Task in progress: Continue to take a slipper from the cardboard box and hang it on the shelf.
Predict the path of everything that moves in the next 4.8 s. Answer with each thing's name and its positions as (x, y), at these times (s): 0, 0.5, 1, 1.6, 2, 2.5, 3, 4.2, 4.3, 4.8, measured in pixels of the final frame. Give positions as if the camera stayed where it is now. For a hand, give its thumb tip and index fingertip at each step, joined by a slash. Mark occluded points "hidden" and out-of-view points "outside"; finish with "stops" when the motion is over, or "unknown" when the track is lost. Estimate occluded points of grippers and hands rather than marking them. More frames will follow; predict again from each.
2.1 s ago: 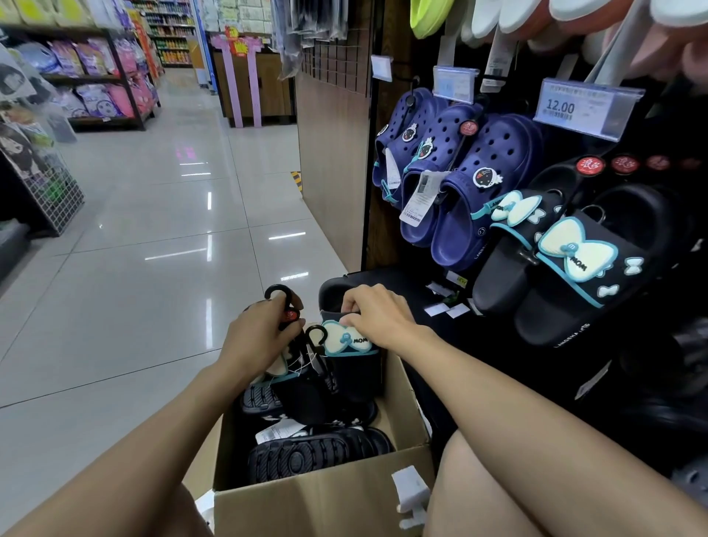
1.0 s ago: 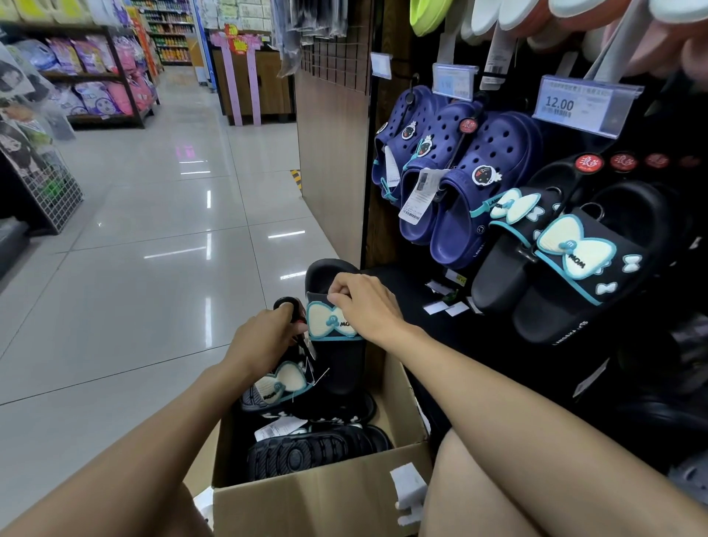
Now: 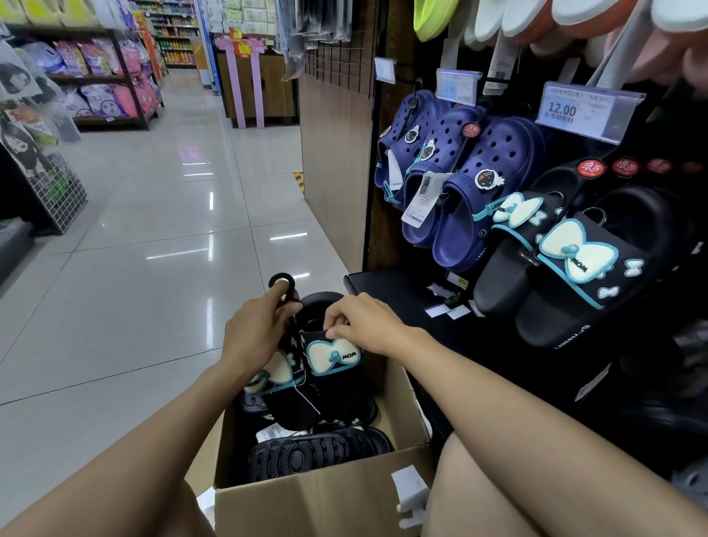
pair of black slippers with white bows on a hanger: (310, 363) (306, 354) (316, 343) (381, 317) (455, 320) (498, 286) (526, 269) (516, 268) (505, 262) (538, 257)
left hand: (296, 299)/(290, 303) (300, 305)/(298, 310) (307, 290)/(311, 289) (360, 286)/(369, 281) (445, 279)/(454, 267) (553, 259)/(531, 205) (603, 237)/(569, 182) (552, 255)/(526, 209) (526, 256)/(512, 212) (357, 303)/(358, 287)
right hand: (328, 333)/(325, 333) (315, 312)/(310, 306) (301, 309)/(308, 311) (388, 269)/(399, 278) (479, 258)/(487, 271) (567, 194)/(570, 212) (600, 169)/(607, 186) (569, 209)/(575, 200) (559, 212)/(562, 202) (382, 280)/(386, 282)

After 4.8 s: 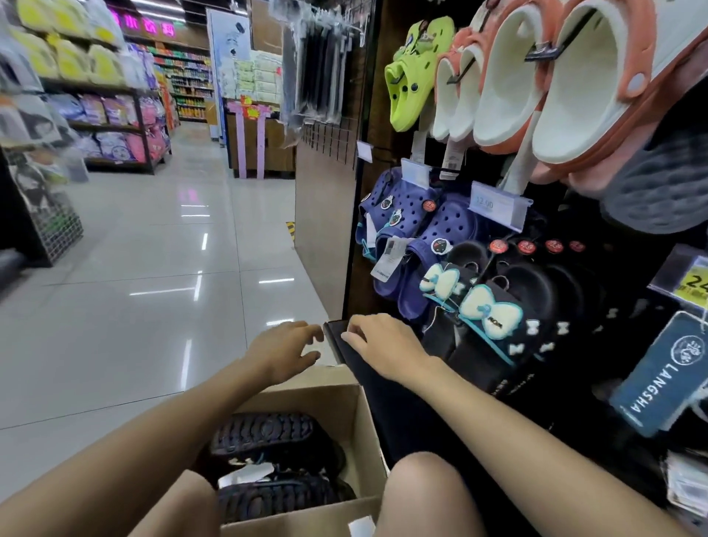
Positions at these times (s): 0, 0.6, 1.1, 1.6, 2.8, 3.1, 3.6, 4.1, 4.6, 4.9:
pair of black slippers with white bows: (268, 434) (265, 417) (269, 424) (268, 432) (283, 427) (288, 411) (293, 380) (300, 391) (295, 373) (288, 368)
left hand: (323, 347)/(325, 332) (251, 408)/(255, 404) (241, 438)/(242, 407) (248, 449)/(245, 409) (263, 432)/(281, 392) (245, 429)/(277, 382) (236, 382)/(286, 347) (261, 376)/(285, 344) (256, 379)/(254, 314) (253, 379)/(235, 306)
right hand: (343, 327)/(349, 329) (296, 401)/(305, 402) (289, 416)/(294, 403) (284, 434)/(292, 421) (306, 436)/(308, 419) (314, 408)/(324, 400) (329, 360)/(362, 358) (326, 378)/(337, 386) (337, 353)/(344, 369) (334, 349)/(340, 367)

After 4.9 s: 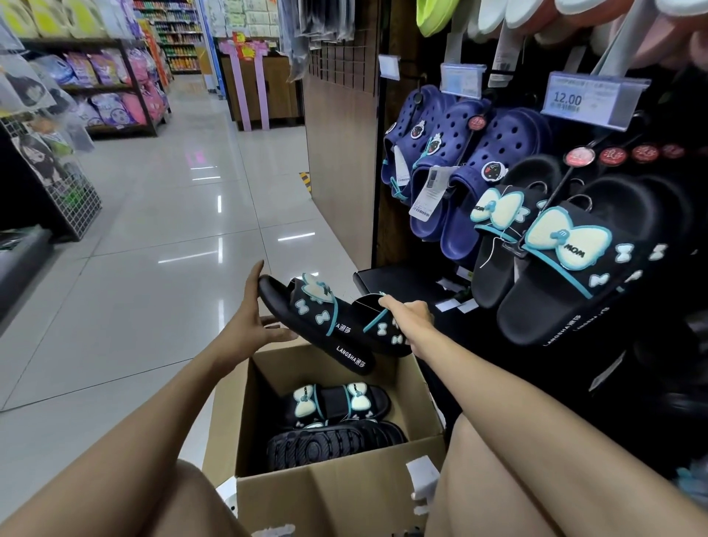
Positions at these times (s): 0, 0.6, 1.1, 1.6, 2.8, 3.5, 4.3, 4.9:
pair of black slippers with white bows: (334, 321) (328, 319) (324, 315) (316, 339) (306, 386) (320, 395) (357, 332) (404, 355)
left hand: (297, 335)/(267, 261) (278, 295)/(273, 291) (263, 301)/(258, 293) (246, 301)/(238, 296) (296, 317)/(275, 336) (325, 338)/(307, 337) (336, 289)/(323, 299) (389, 304)/(372, 312)
right hand: (378, 298)/(384, 317) (364, 320)/(383, 316) (371, 304)/(393, 308) (377, 329)/(399, 298) (330, 365)/(324, 347) (337, 369)/(328, 353) (370, 290)/(373, 271) (470, 401)/(469, 402)

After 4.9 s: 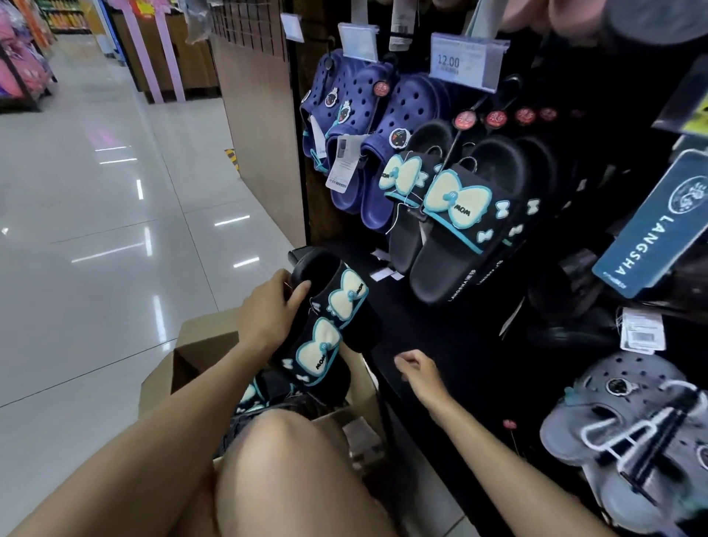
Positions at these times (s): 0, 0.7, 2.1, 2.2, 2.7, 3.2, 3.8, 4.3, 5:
pair of black slippers with white bows: (326, 327) (361, 374) (358, 361) (355, 355) (308, 317) (238, 300) (216, 298) (221, 290) (252, 296)
black plastic hanger with red sticker: (512, 441) (512, 441) (479, 446) (464, 435) (369, 372) (267, 309) (216, 280) (244, 274) (240, 280)
left hand: (306, 278)/(291, 289) (348, 321)/(326, 331) (351, 311)/(333, 313) (348, 305)/(329, 308) (285, 269)/(269, 277) (197, 262)/(188, 280) (164, 262)/(160, 280) (164, 259)/(162, 282) (203, 255)/(197, 276)
right hand: (396, 360)/(395, 362) (488, 473)/(501, 458) (471, 461)/(480, 456) (463, 448)/(472, 442) (389, 380)/(398, 374) (309, 323)/(318, 317) (258, 295)/(269, 285) (278, 290)/(286, 279) (280, 292)/(282, 280)

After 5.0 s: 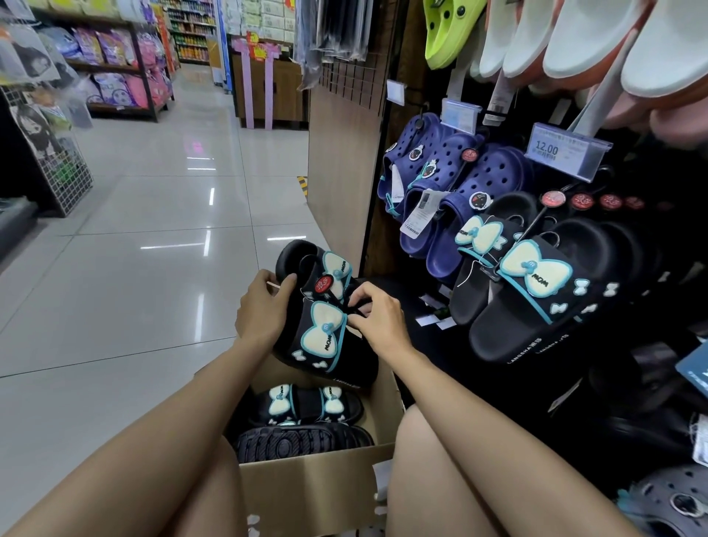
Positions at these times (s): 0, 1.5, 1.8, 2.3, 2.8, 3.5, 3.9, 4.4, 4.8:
pair of black slippers with white bows: (323, 317) (332, 331) (336, 332) (344, 334) (339, 333) (336, 331) (331, 331) (325, 327) (320, 325)
black plastic hanger with red sticker: (337, 303) (333, 308) (333, 306) (337, 301) (327, 300) (319, 309) (323, 315) (315, 310) (303, 303)
left hand: (292, 273)/(281, 289) (310, 282)/(300, 298) (320, 288)/(306, 301) (337, 300)/(326, 278) (324, 275)/(326, 290) (316, 282)/(311, 298) (325, 296)/(315, 314) (319, 291)/(311, 310) (305, 279)/(303, 302)
right hand: (348, 319)/(352, 308) (353, 298)/(350, 298) (354, 293)/(352, 293) (359, 287)/(358, 287) (350, 291)/(349, 290) (367, 293)/(363, 274) (361, 285)/(352, 270) (343, 282)/(340, 270) (333, 287)/(332, 273)

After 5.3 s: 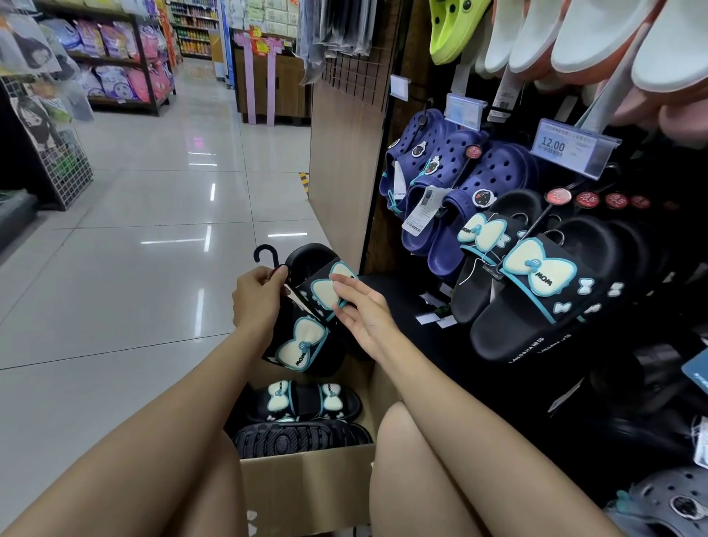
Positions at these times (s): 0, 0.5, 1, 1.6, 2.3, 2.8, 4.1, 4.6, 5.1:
pair of black slippers with white bows: (314, 317) (313, 314) (314, 316) (317, 319) (318, 324) (333, 343) (601, 506) outside outside
black plastic hanger with red sticker: (285, 290) (282, 288) (284, 291) (293, 289) (302, 292) (336, 297) (660, 444) outside outside
left hand: (285, 265)/(287, 284) (280, 261)/(283, 279) (280, 263)/(284, 281) (289, 264)/(289, 281) (307, 267)/(302, 282) (345, 281)/(339, 292) (588, 400)/(605, 372) outside outside
right hand: (329, 286)/(329, 277) (329, 298)/(330, 286) (334, 303)/(332, 294) (336, 311)/(336, 301) (352, 302)/(353, 292) (328, 307)/(335, 301) (620, 438)/(627, 435) outside outside

